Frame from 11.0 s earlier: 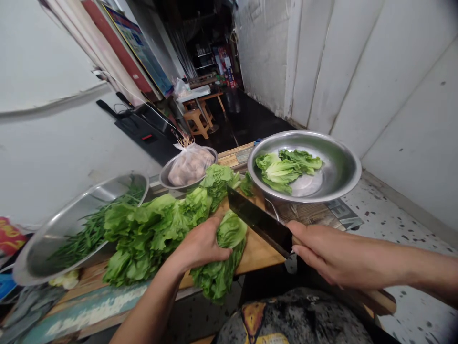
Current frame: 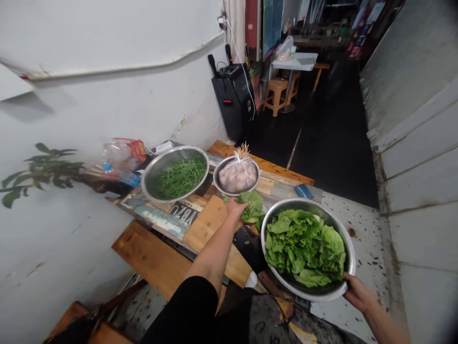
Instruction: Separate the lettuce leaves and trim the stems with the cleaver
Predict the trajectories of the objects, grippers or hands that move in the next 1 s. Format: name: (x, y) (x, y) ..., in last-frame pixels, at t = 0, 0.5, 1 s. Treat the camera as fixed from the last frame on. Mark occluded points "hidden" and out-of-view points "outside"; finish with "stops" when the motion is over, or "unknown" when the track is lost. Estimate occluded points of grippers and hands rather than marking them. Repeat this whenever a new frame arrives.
bunch of loose lettuce leaves: (252, 207) (278, 223) (334, 258)

